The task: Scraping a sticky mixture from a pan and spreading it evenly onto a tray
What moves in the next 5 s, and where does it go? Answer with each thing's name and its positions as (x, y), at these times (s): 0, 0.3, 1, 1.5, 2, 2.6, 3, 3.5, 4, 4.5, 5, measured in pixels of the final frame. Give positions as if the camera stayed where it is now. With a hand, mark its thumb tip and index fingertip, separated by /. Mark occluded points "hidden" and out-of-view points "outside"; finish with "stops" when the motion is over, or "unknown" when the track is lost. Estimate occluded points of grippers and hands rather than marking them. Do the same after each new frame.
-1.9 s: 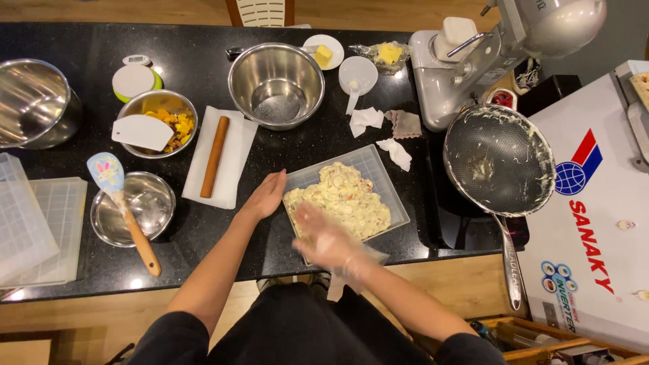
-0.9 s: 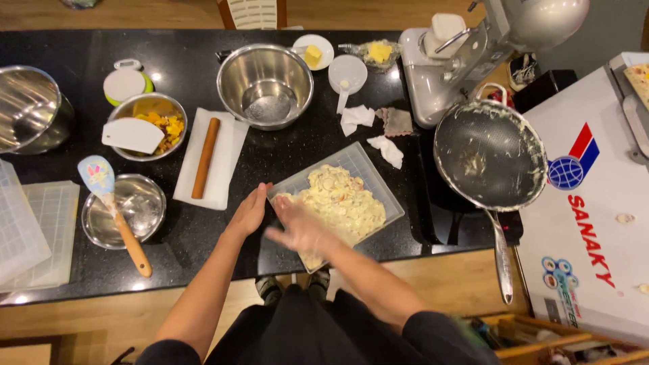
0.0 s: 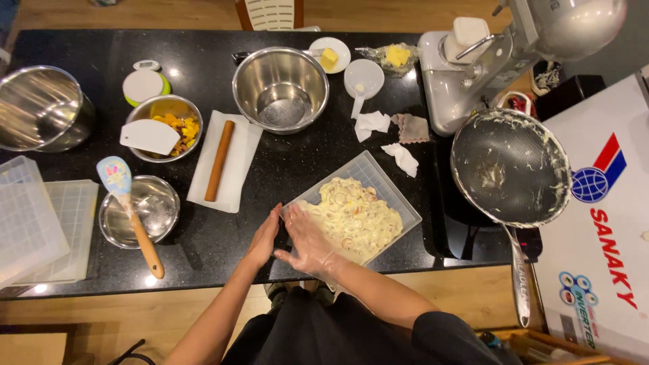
right hand: (273, 254)/(286, 213) (300, 221)/(295, 203) (307, 222)/(317, 193) (305, 229)/(325, 196) (308, 226)/(303, 206) (310, 228)/(309, 217) (318, 216)/(319, 211) (376, 219)/(378, 212) (359, 225)/(359, 203) (308, 218)/(312, 216) (297, 220)/(303, 217)

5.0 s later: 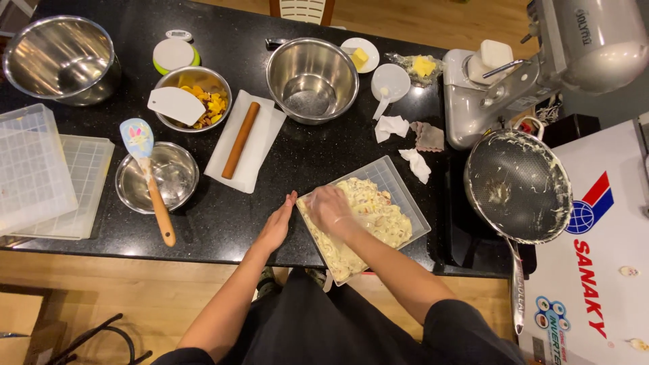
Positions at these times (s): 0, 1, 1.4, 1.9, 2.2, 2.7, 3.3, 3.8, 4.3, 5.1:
clear plastic tray with nougat mixture: (363, 218) (363, 214) (363, 214) (365, 213) (363, 203) stops
left hand: (286, 200)/(296, 195) (396, 287)/(382, 299) (357, 285)/(344, 289) (298, 196)/(298, 195) (299, 222)/(305, 227) (300, 219)/(306, 229) (294, 217)/(305, 227) stops
right hand: (308, 208)/(314, 207) (384, 205)/(391, 196) (345, 214)/(360, 189) (359, 221)/(377, 196) (374, 195)/(374, 176) (321, 220)/(322, 220) (311, 229)/(311, 228) (315, 230)/(313, 229) (308, 237)/(316, 231) (343, 214)/(338, 213)

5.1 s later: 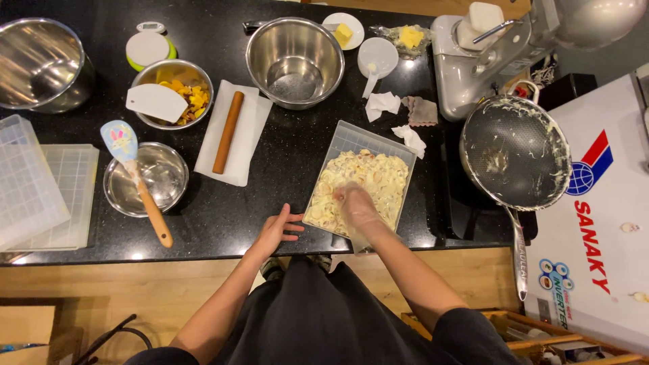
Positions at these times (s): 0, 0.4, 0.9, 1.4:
right hand: (341, 199)/(335, 198) (325, 210)/(321, 212) (315, 221)/(313, 219) (330, 219)/(326, 220)

